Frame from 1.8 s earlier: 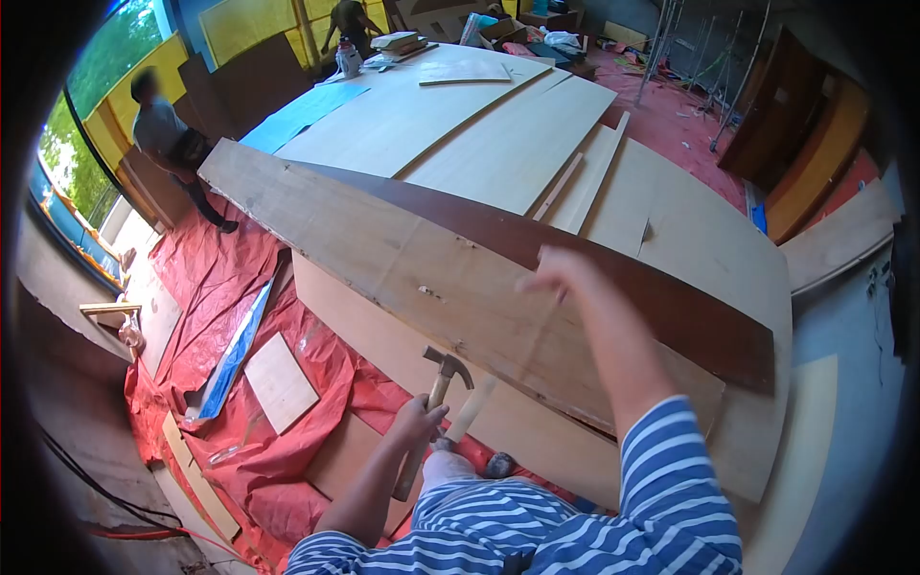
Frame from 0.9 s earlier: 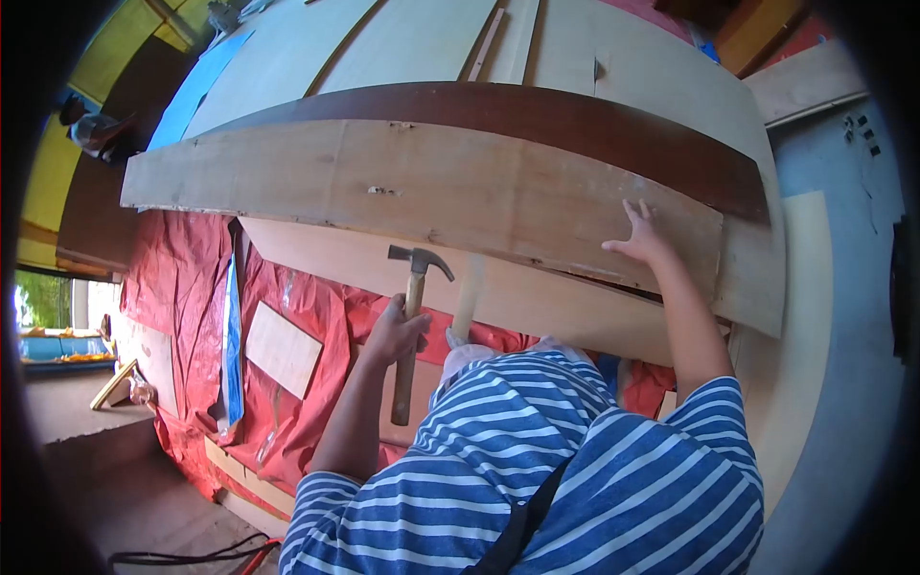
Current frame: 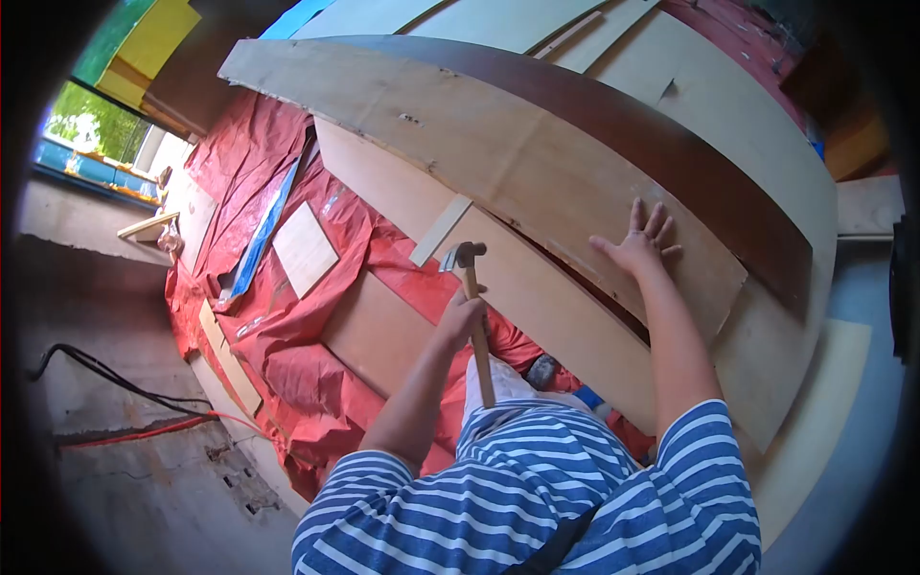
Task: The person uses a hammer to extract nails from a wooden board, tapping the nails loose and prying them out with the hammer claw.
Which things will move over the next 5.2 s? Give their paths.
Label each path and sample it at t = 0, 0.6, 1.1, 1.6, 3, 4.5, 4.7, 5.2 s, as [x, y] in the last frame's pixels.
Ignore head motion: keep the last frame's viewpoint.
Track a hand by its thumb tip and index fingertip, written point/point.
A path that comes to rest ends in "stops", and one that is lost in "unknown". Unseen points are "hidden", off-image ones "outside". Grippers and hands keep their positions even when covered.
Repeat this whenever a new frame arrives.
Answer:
claw hammer with wooden handle: [476, 313] [516, 283] [495, 306] [543, 333] [578, 336] [580, 355] [575, 348] [570, 347]
left hand: [484, 298]/[484, 292] [526, 269]/[521, 277] [506, 292]/[504, 295] [560, 308]/[543, 299] [593, 331]/[583, 317] [609, 340]/[586, 332] [600, 342]/[581, 329] [597, 339]/[580, 328]

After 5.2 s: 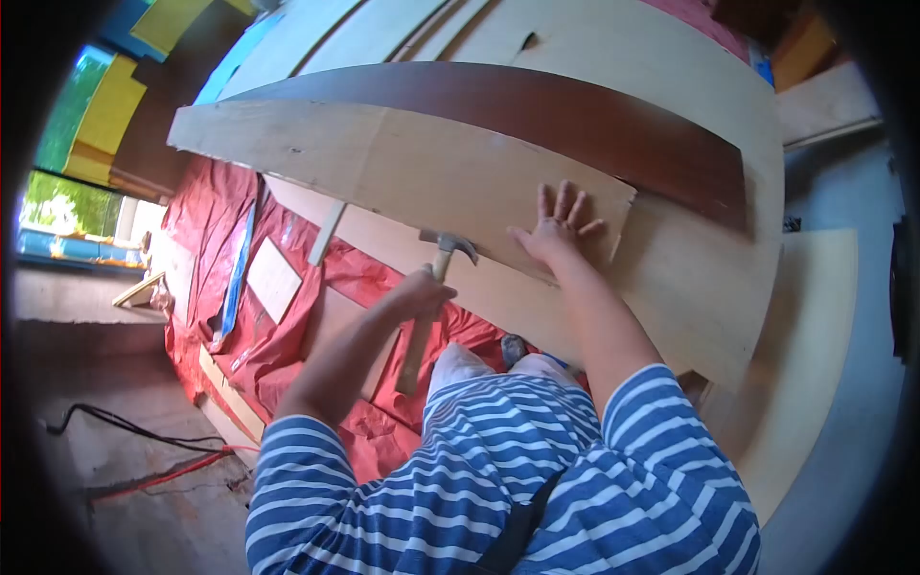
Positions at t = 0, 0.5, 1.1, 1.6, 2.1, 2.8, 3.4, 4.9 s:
claw hammer with wooden handle: [428, 305] [443, 311] [328, 272] [369, 362] [414, 343] [294, 273] [295, 199] [232, 253]
long wooden board, one side pale and one side dark brown: [348, 155] [348, 155] [348, 155] [348, 155] [348, 155] [348, 155] [339, 153] [301, 94]
left hand: [453, 293]/[438, 286] [465, 294]/[446, 287] [346, 278]/[346, 253] [392, 353]/[383, 343] [436, 350]/[424, 327] [306, 255]/[301, 254] [287, 178]/[292, 181] [228, 230]/[231, 228]
right hand: [518, 231]/[550, 186] [518, 232]/[550, 185] [512, 235]/[543, 188] [558, 264]/[562, 255] [469, 314]/[470, 314] [345, 184]/[348, 183] [380, 128]/[409, 109] [359, 79]/[388, 52]

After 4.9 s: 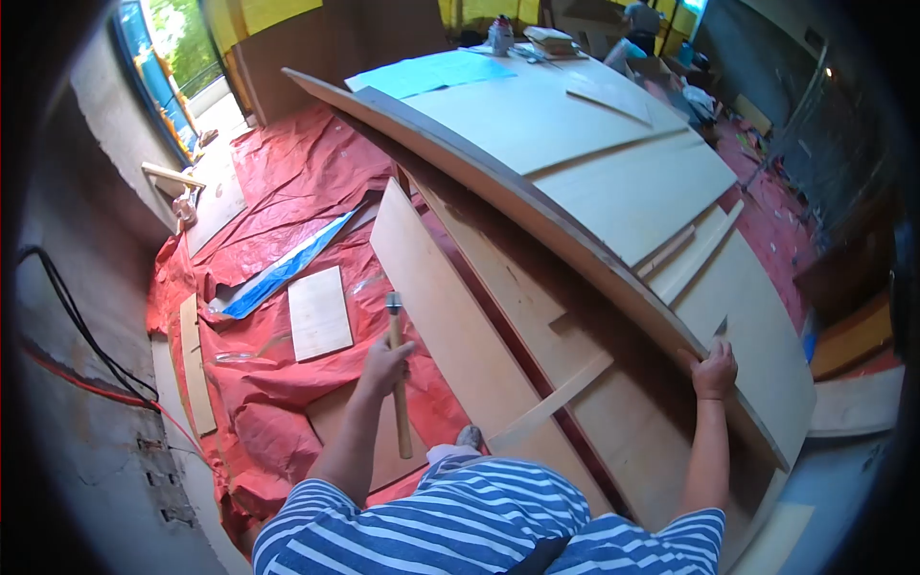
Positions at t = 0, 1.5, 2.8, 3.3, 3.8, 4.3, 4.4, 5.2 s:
claw hammer with wooden handle: [397, 371] [577, 248] [549, 199] [604, 255] [645, 273] [501, 190] [523, 197] [593, 262]
long wooden board, one side pale and one side dark brown: [553, 230] [562, 304] [552, 291] stops
left hand: [411, 343]/[404, 332] [601, 257]/[590, 258] [542, 158]/[538, 176] [637, 250]/[623, 250] [680, 287]/[669, 277] [502, 151]/[493, 154] [541, 165]/[529, 169] [575, 192]/[566, 213]
right hand: [682, 349]/[714, 349] [642, 377]/[677, 370] [616, 313]/[635, 299] [607, 324]/[603, 323] [617, 343]/[649, 325] [615, 340]/[648, 323] [614, 340]/[647, 324] [621, 308]/[630, 308]

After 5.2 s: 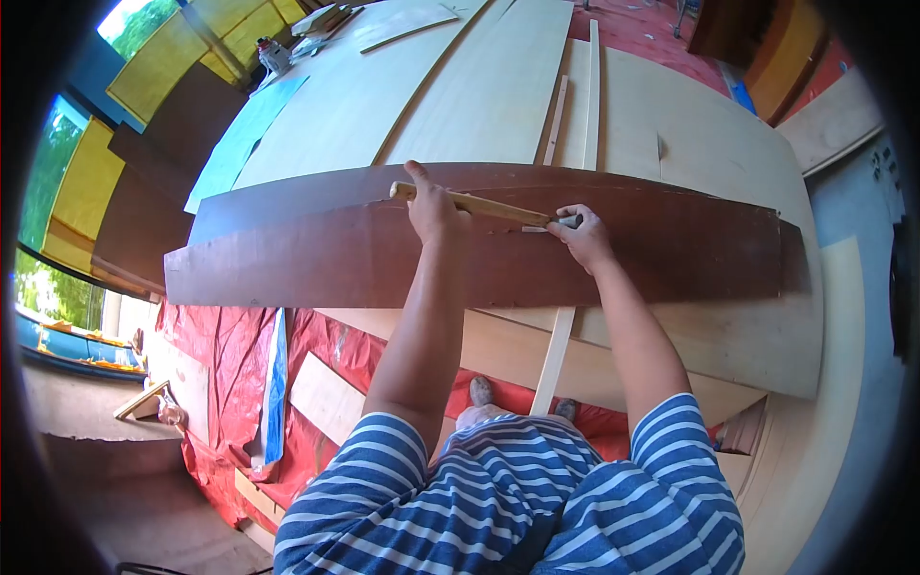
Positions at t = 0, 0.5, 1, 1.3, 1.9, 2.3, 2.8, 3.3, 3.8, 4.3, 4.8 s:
claw hammer with wooden handle: [484, 207] [482, 201] [503, 204] [533, 194] [616, 220] [564, 246] [480, 316] [458, 338] [446, 344] [435, 384] [464, 353]
left hand: [407, 163]/[422, 182] [443, 152]/[449, 165] [513, 166]/[504, 180] [578, 166]/[557, 176] [662, 220]/[658, 210] [551, 185]/[528, 196] [429, 293]/[425, 298] [403, 341]/[402, 343] [375, 348]/[388, 351] [455, 370]/[444, 376] [488, 355]/[474, 350]
right hand: [548, 224]/[558, 214] [543, 222]/[555, 223] [542, 240]/[570, 211] [601, 272]/[638, 221] [604, 269]/[636, 223] [616, 248]/[638, 217] [552, 322]/[555, 344] [524, 320]/[540, 334] [530, 322]/[538, 310] [511, 309]/[513, 309] [507, 302]/[514, 299]

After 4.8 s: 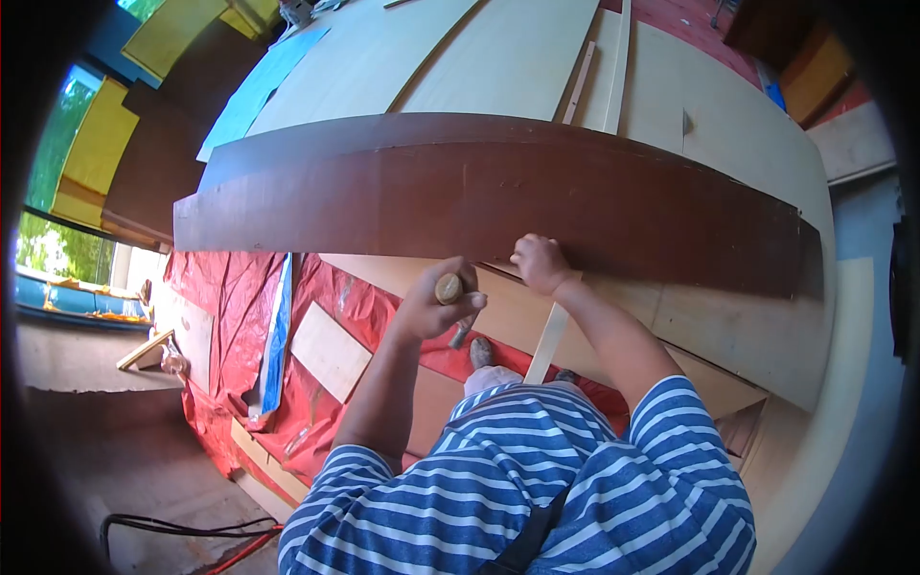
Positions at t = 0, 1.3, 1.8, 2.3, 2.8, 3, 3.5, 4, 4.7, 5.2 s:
claw hammer with wooden handle: [457, 299] [427, 237] [414, 243] [252, 271] [432, 268] [475, 261] [368, 244] [304, 294] [210, 294] [196, 269]
left hand: [482, 302]/[468, 297] [443, 265]/[441, 255] [410, 281]/[409, 262] [245, 277]/[242, 267] [446, 289]/[456, 272] [487, 287]/[500, 272] [341, 253]/[343, 238] [250, 311]/[253, 297] [181, 292]/[196, 291] [187, 254]/[193, 256]
right hand: [512, 256]/[519, 254] [548, 239]/[593, 194] unknown

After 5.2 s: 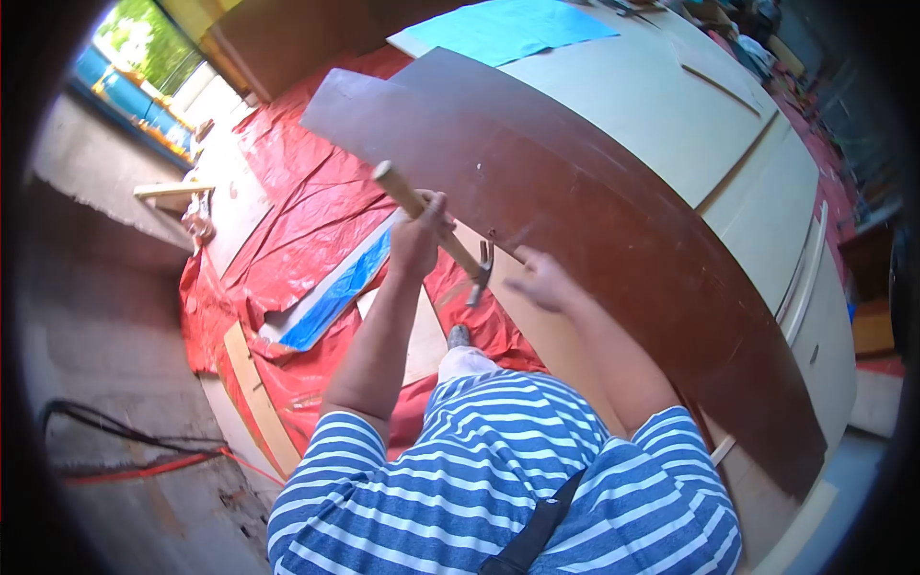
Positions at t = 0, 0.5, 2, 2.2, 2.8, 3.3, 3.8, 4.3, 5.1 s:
claw hammer with wooden handle: [440, 230] [488, 193] [441, 194] [440, 201] [455, 219] [463, 230] [486, 262] [538, 287] [307, 183]
left hand: [440, 197]/[441, 203] [520, 173]/[506, 180] [418, 144]/[426, 157] [419, 143]/[425, 161] [439, 180]/[443, 193] [418, 187]/[438, 201] [355, 147]/[412, 133] [493, 228]/[490, 205] [310, 168]/[314, 179]
right hand: [508, 280]/[512, 252] [576, 222]/[631, 200] [538, 224]/[577, 184] [466, 271]/[498, 228] [499, 263]/[505, 235] [503, 260]/[501, 237] [524, 252]/[520, 236] [522, 234]/[532, 222] [400, 209]/[395, 210]

